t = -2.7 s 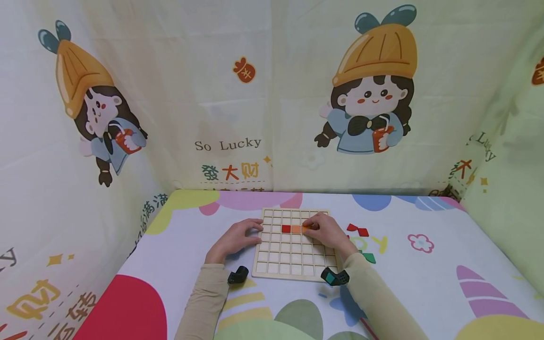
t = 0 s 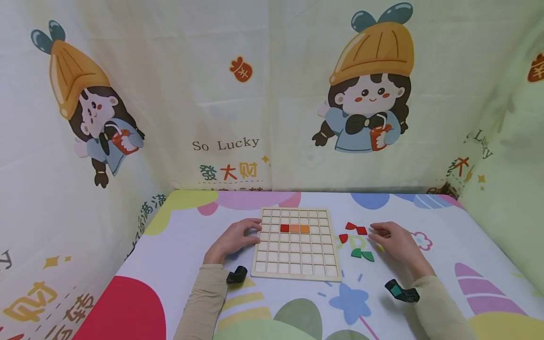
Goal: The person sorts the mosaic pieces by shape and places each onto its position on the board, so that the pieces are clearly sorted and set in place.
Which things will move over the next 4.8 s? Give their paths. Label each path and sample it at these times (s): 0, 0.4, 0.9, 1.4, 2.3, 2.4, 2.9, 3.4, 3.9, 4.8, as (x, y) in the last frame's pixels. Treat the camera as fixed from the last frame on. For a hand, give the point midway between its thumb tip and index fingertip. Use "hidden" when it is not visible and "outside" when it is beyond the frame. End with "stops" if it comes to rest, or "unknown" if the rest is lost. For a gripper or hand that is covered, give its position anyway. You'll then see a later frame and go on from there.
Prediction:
red square tile: (361, 230) (361, 230) (360, 230) (360, 232) (360, 232) (360, 232) (361, 229) (359, 225) (351, 225) (325, 229)
right hand: (372, 234) (366, 232) (363, 234) (364, 235) (360, 237) (360, 237) (359, 232) (356, 227) (350, 229) (324, 232)

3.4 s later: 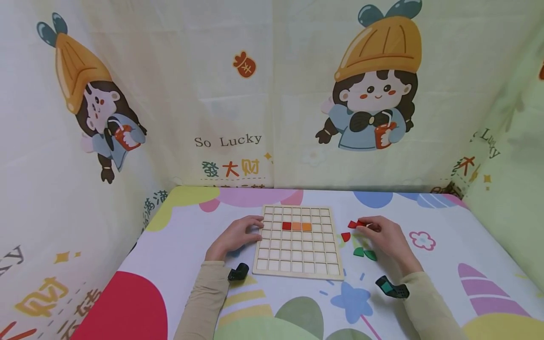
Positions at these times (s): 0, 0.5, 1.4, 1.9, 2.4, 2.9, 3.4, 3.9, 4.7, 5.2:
red square tile: (362, 224) (354, 224) (328, 228) (320, 226) stops
right hand: (359, 226) (353, 228) (327, 230) (318, 228) stops

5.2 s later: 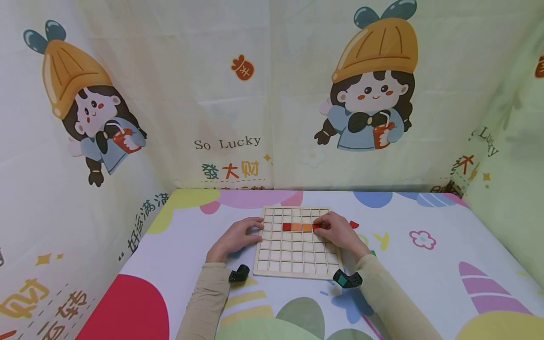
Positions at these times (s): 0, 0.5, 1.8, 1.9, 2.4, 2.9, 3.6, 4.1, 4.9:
green quarter-circle tile: (359, 252) (359, 252) (359, 252) (359, 252) (357, 249) (356, 239) (358, 243) (358, 240) (358, 233)
right hand: (315, 229) (334, 224) (363, 245) (363, 247) (359, 250) (358, 242) (356, 247) (357, 246) (359, 237)

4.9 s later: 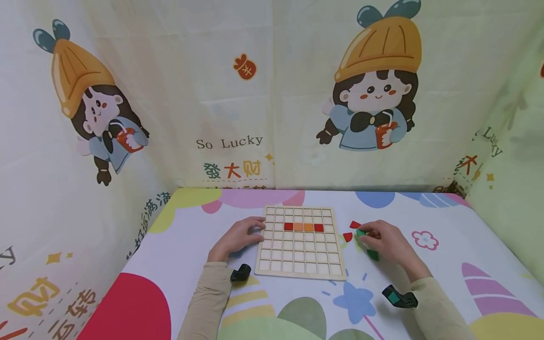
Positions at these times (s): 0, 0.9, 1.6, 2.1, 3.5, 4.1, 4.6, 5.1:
green quarter-circle tile: (360, 233) (333, 223) (305, 225) (294, 228) (288, 234) stops
right hand: (361, 237) (333, 227) (305, 228) (292, 231) (286, 238) (287, 237) stops

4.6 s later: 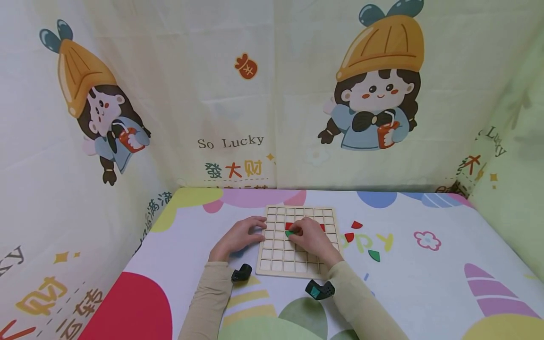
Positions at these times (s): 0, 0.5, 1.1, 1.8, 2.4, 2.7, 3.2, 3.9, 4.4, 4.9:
green quarter-circle tile: (374, 255) (374, 255) (374, 255) (374, 255) (370, 245) (368, 240) (368, 238) (366, 239) (364, 231) (358, 225)
right hand: (288, 237) (291, 235) (322, 233) (369, 248) (369, 248) (367, 244) (369, 242) (368, 245) (366, 236) (360, 229)

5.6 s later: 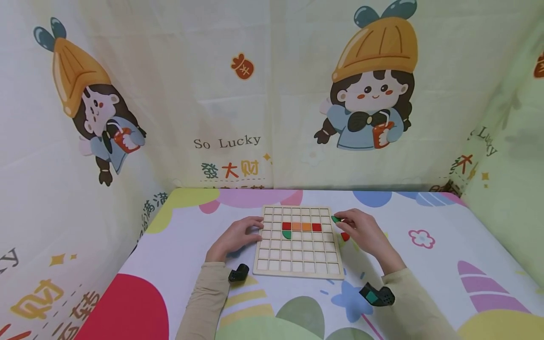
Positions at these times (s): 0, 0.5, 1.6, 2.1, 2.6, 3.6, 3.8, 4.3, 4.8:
green quarter-circle tile: (337, 219) (327, 218) (315, 223) (307, 224) (300, 230) (296, 233) stops
right hand: (338, 223) (328, 221) (317, 226) (307, 228) (298, 234) stops

